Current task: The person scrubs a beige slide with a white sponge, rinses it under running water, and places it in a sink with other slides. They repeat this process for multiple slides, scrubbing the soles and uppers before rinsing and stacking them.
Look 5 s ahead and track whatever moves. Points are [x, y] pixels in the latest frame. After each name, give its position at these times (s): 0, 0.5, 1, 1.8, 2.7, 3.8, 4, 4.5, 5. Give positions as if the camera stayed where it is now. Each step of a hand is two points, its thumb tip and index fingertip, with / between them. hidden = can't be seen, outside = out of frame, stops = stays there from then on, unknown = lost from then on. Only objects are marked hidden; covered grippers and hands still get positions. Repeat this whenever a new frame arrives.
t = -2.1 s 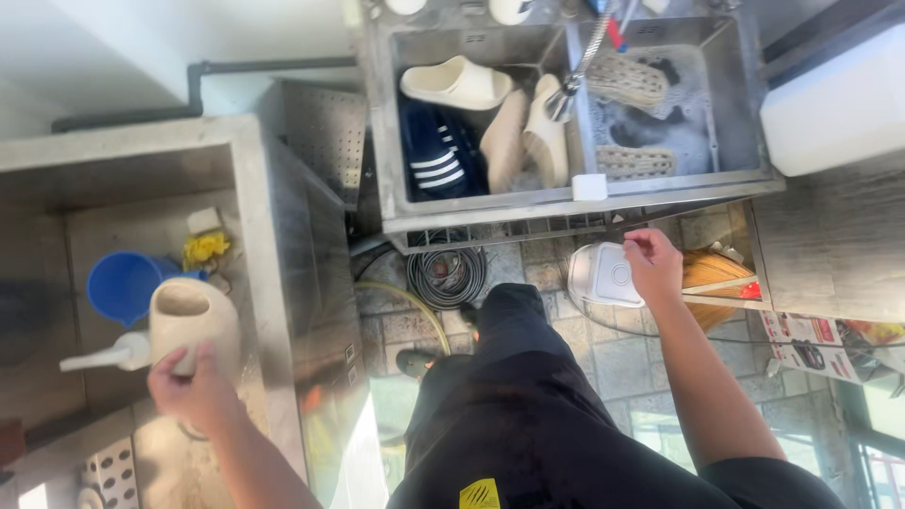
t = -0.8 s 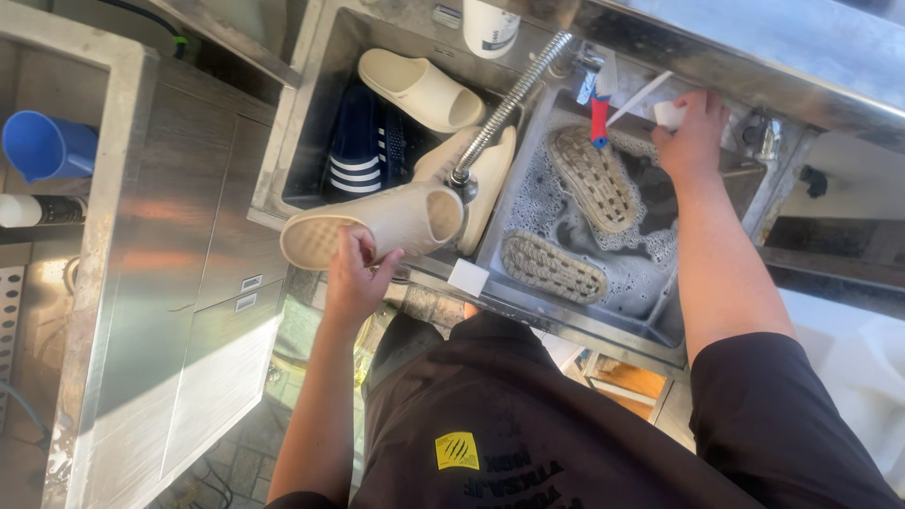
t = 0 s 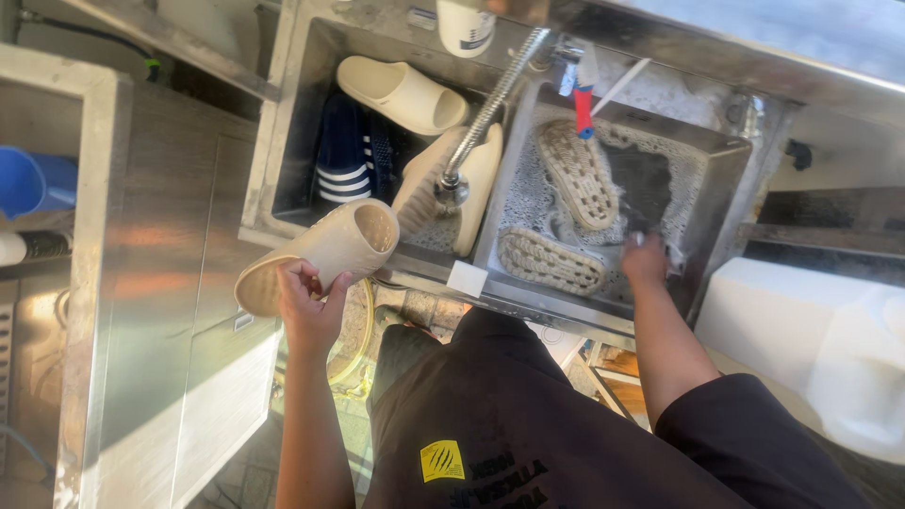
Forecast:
beige slide sandal: [320, 256] [227, 314] [90, 438] [472, 258] [477, 236] [31, 434] [10, 483] outside outside
small white sponge: [635, 240] hidden hidden [633, 240] [631, 235] [310, 266] [160, 325] outside outside
left hand: [348, 275]/[314, 273] [256, 319]/[217, 325] [105, 421]/[68, 442] [480, 281]/[457, 260] [481, 258]/[456, 236] [58, 436]/[31, 448] [34, 475]/[6, 487] [1, 501]/outside outside
right hand: [631, 230]/[647, 236] [640, 186]/[649, 200] [576, 212]/[605, 216] [635, 230]/[645, 238] [612, 237]/[637, 231] [312, 282]/[311, 251] [165, 339]/[157, 310] outside outside

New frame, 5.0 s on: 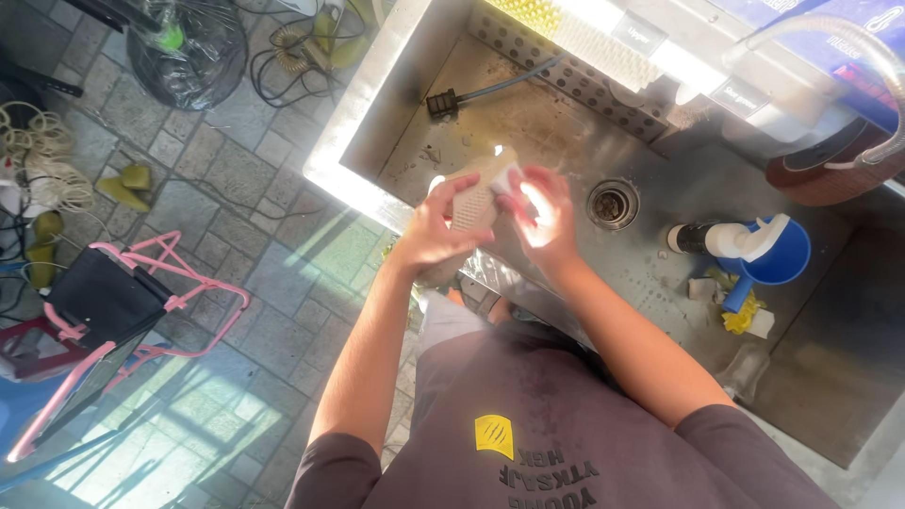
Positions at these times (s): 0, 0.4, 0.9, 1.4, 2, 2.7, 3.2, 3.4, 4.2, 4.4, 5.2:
beige slide sandal: [467, 208] [435, 190] [436, 201] [435, 203] [425, 196] [439, 213] [439, 208] [440, 203] [443, 242] stops
small white sponge: [508, 180] [444, 207] [468, 153] [447, 176] [411, 247] [467, 164] [471, 161] [429, 244] [484, 229] [495, 204] [506, 189]
left hand: [489, 229]/[473, 168] [436, 241]/[409, 214] [436, 239]/[401, 185] [451, 234]/[408, 203] [427, 269]/[409, 233] [433, 276]/[421, 235] [436, 276]/[420, 236] [434, 276]/[421, 240] [460, 228]/[459, 249] [458, 224]/[457, 247] [462, 229]/[452, 246]
right hand: [503, 200]/[516, 182] [457, 225]/[447, 205] [476, 168]/[465, 158] [457, 189]/[447, 174] [429, 255]/[421, 245] [466, 179]/[458, 167] [473, 170]/[468, 163] [448, 245]/[443, 234] [491, 240]/[490, 226] [489, 224]/[494, 218] [508, 199]/[513, 195]

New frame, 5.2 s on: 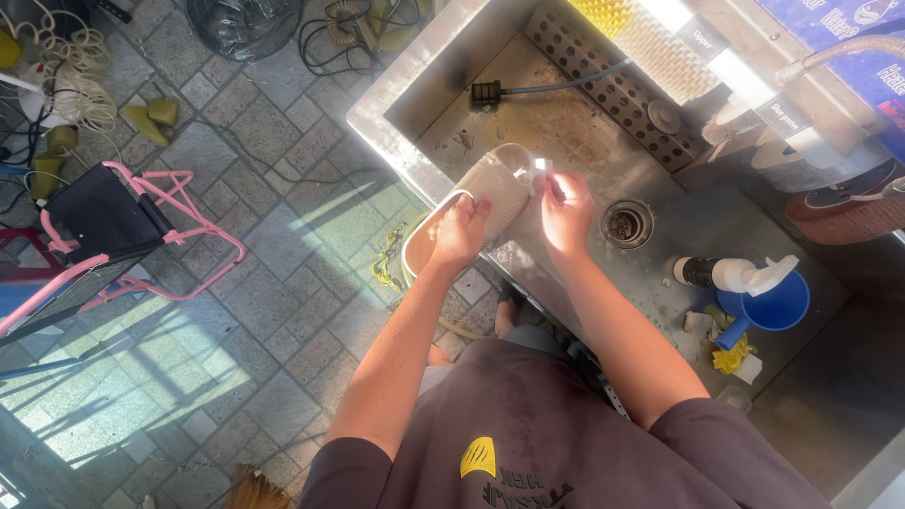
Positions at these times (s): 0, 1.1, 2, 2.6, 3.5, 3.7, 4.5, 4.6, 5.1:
beige slide sandal: [470, 206] [470, 206] [468, 199] [480, 194] [484, 185] [480, 195] [492, 191] [497, 191] [542, 191]
small white sponge: [542, 170] [519, 179] [470, 198] [540, 130] [453, 199] [506, 170] [514, 177] [511, 183] [575, 185]
left hand: [490, 201]/[475, 218] [448, 227]/[423, 205] [445, 236]/[431, 200] [444, 238]/[439, 204] [454, 219]/[443, 183] [459, 227]/[449, 188] [498, 200]/[497, 158] [509, 202]/[506, 158] [542, 196]/[550, 160]
right hand: [542, 180]/[547, 177] [522, 199]/[524, 184] [486, 210]/[483, 190] [530, 154]/[533, 138] [469, 216]/[468, 198] [504, 181]/[505, 167] [521, 200]/[524, 184] [524, 202]/[529, 184] [570, 204]/[574, 183]

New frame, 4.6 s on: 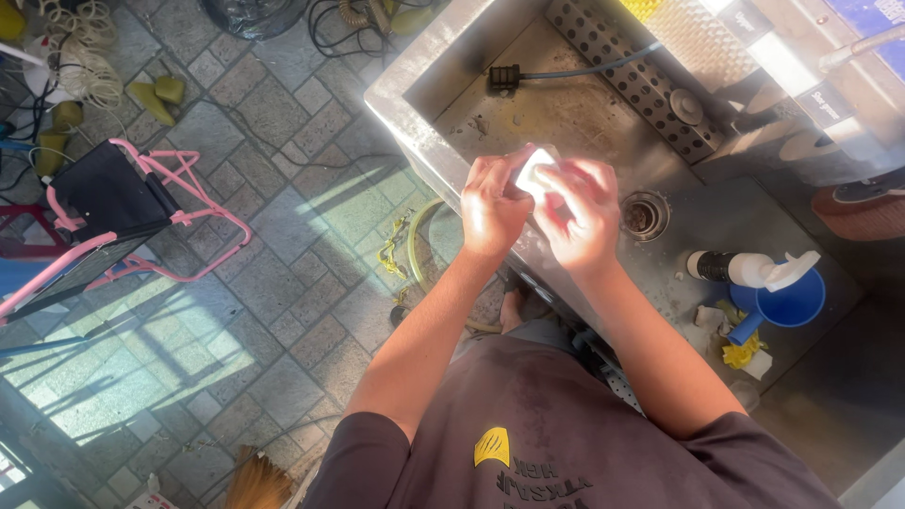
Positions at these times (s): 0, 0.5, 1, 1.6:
beige slide sandal: [518, 181] [563, 182] [549, 159] [478, 185]
small white sponge: [534, 173] [599, 176] [623, 152] [567, 174]
left hand: [529, 192]/[529, 147] [562, 187]/[573, 151] [576, 174]/[608, 126] [521, 191]/[510, 142]
right hand: [547, 192]/[553, 173] [593, 196]/[598, 173] [619, 179]/[631, 159] [566, 181]/[567, 170]

